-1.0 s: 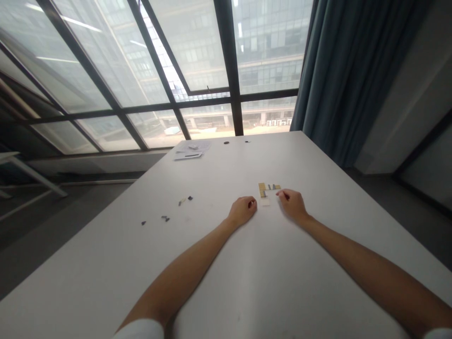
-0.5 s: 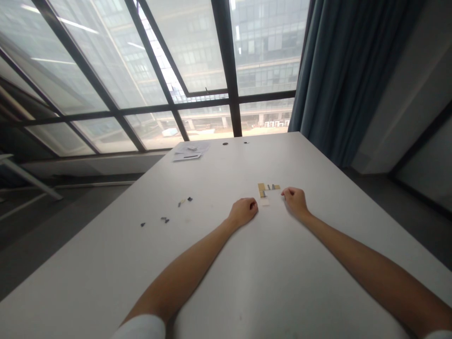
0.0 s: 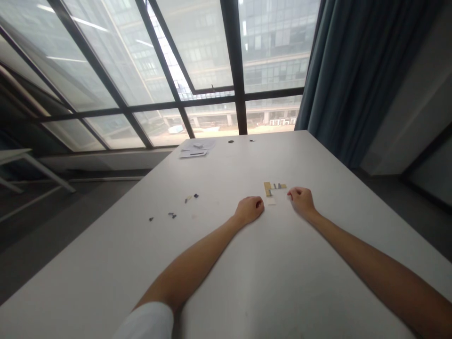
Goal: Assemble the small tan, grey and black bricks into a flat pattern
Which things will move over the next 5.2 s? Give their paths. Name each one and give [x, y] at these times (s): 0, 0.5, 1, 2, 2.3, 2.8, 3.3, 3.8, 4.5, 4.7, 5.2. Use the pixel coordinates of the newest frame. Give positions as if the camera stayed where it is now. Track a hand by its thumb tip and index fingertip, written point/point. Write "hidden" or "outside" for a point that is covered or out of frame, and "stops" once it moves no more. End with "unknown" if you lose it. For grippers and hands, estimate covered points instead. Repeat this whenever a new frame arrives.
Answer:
black square brick: [196, 196] [196, 196] [196, 196] [196, 196] [197, 198] [226, 186] [271, 205] stops
left hand: [261, 205]/[261, 208] [262, 205]/[262, 208] [261, 204]/[262, 208] [197, 192]/[196, 192] [198, 198]/[195, 197] [226, 185]/[226, 185] [269, 206]/[270, 204] [270, 211]/[270, 203] [267, 209]/[268, 206] stops
right hand: [292, 191]/[289, 197] [292, 192]/[289, 197] [293, 191]/[290, 197] [293, 192]/[291, 197] [294, 191]/[291, 196] [293, 190]/[289, 196] [274, 207]/[272, 201] [273, 208]/[271, 206] stops

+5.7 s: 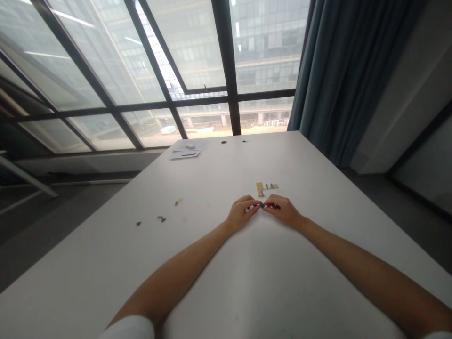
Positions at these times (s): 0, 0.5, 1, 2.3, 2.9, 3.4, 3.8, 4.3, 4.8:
black square brick: [262, 205] [261, 207] [261, 207] [261, 206] [261, 207] [275, 182] [273, 183] [270, 192] [270, 192]
left hand: [259, 207]/[263, 204] [258, 207]/[263, 203] [259, 207]/[260, 204] [260, 208]/[262, 204] [260, 207]/[260, 205] [256, 202]/[257, 200] [253, 200]/[258, 201] [254, 203]/[260, 206] [254, 204]/[261, 208]
right hand: [264, 208]/[263, 207] [264, 209]/[262, 207] [264, 209]/[262, 207] [265, 207]/[264, 208] [264, 209]/[262, 208] [278, 185]/[278, 184] [276, 184]/[276, 184] [271, 193]/[270, 192] [271, 193]/[272, 194]

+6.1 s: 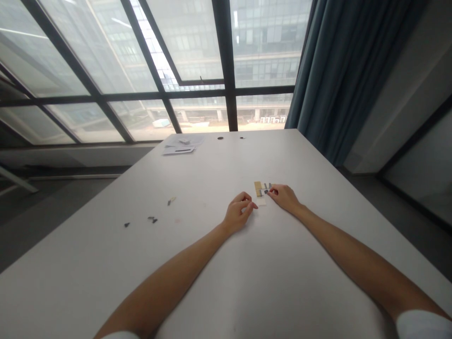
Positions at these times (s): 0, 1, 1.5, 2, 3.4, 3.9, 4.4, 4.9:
pale tan brick: [173, 199] [173, 199] [173, 199] [173, 199] hidden hidden [189, 191] [246, 203]
left hand: [253, 203]/[258, 208] [247, 203]/[245, 213] [248, 204]/[246, 212] [248, 204]/[246, 212] [176, 195]/[170, 193] [176, 205]/[168, 198] [192, 190]/[187, 189] [249, 202]/[244, 204]
right hand: [269, 192]/[271, 195] [261, 225]/[267, 229] [262, 226]/[267, 230] [262, 226]/[267, 230] [261, 222]/[271, 225] [260, 222]/[270, 225] [259, 219]/[266, 223] [256, 206]/[255, 197]

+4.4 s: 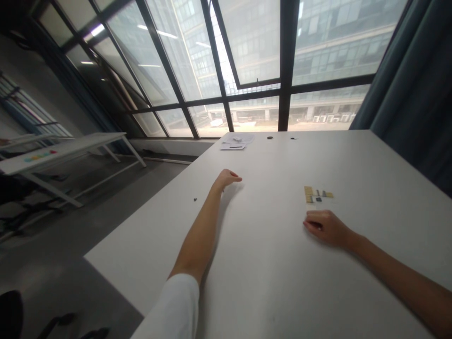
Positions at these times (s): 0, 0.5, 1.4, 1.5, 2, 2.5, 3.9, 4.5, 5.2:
pale tan brick: [241, 181] [296, 203] [304, 208] stops
left hand: [241, 181]/[236, 180] [297, 203]/[289, 204] [298, 212]/[298, 206] [298, 212]/[298, 207] [298, 213]/[299, 208] [298, 213]/[299, 208] [299, 212]/[299, 207] [299, 211]/[299, 206] [300, 209]/[300, 202]
right hand: [305, 223]/[314, 230] [304, 209]/[304, 200] [304, 212]/[302, 208] stops

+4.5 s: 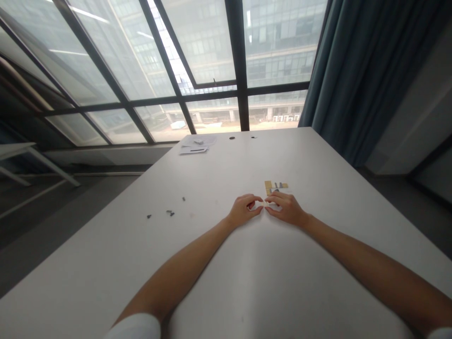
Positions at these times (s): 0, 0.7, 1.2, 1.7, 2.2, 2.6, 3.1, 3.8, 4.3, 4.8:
pale tan brick: [265, 203] [264, 202] [265, 202] [265, 202] [286, 181] [286, 189] stops
left hand: [262, 207]/[262, 202] [263, 205]/[263, 198] [264, 206]/[262, 201] [263, 205]/[262, 201] [257, 201]/[261, 197] stops
right hand: [267, 206]/[265, 204] [267, 205]/[267, 204] [269, 205]/[265, 202] [268, 205]/[266, 202] [287, 184]/[285, 180] [288, 191]/[288, 189] [287, 192]/[287, 191] [287, 191]/[290, 194] [286, 191]/[290, 194] [293, 181]/[295, 190]

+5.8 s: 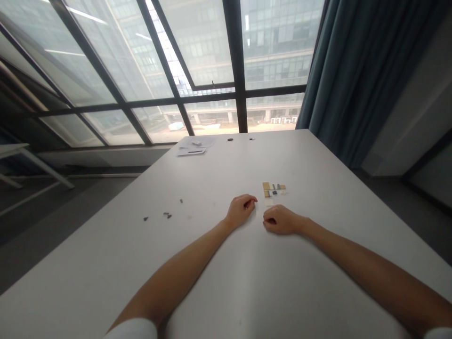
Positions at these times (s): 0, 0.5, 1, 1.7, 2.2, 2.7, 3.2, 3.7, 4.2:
small grey brick: [182, 201] [182, 201] [182, 201] [182, 201] [190, 200] [198, 199] [206, 198] [261, 202] [265, 205]
left hand: [251, 203]/[257, 203] [251, 203]/[257, 203] [254, 204]/[260, 203] [255, 196]/[256, 198] [190, 196]/[191, 196] [187, 202]/[182, 205] [204, 202]/[203, 201] [259, 205]/[259, 203] [262, 208]/[263, 206]
right hand: [267, 223]/[274, 228] [267, 223]/[275, 226] [269, 223]/[277, 226] [268, 223]/[277, 226] [268, 225]/[278, 226] [268, 224]/[277, 225] [268, 224]/[276, 226] [271, 204]/[271, 205] [269, 206]/[268, 207]

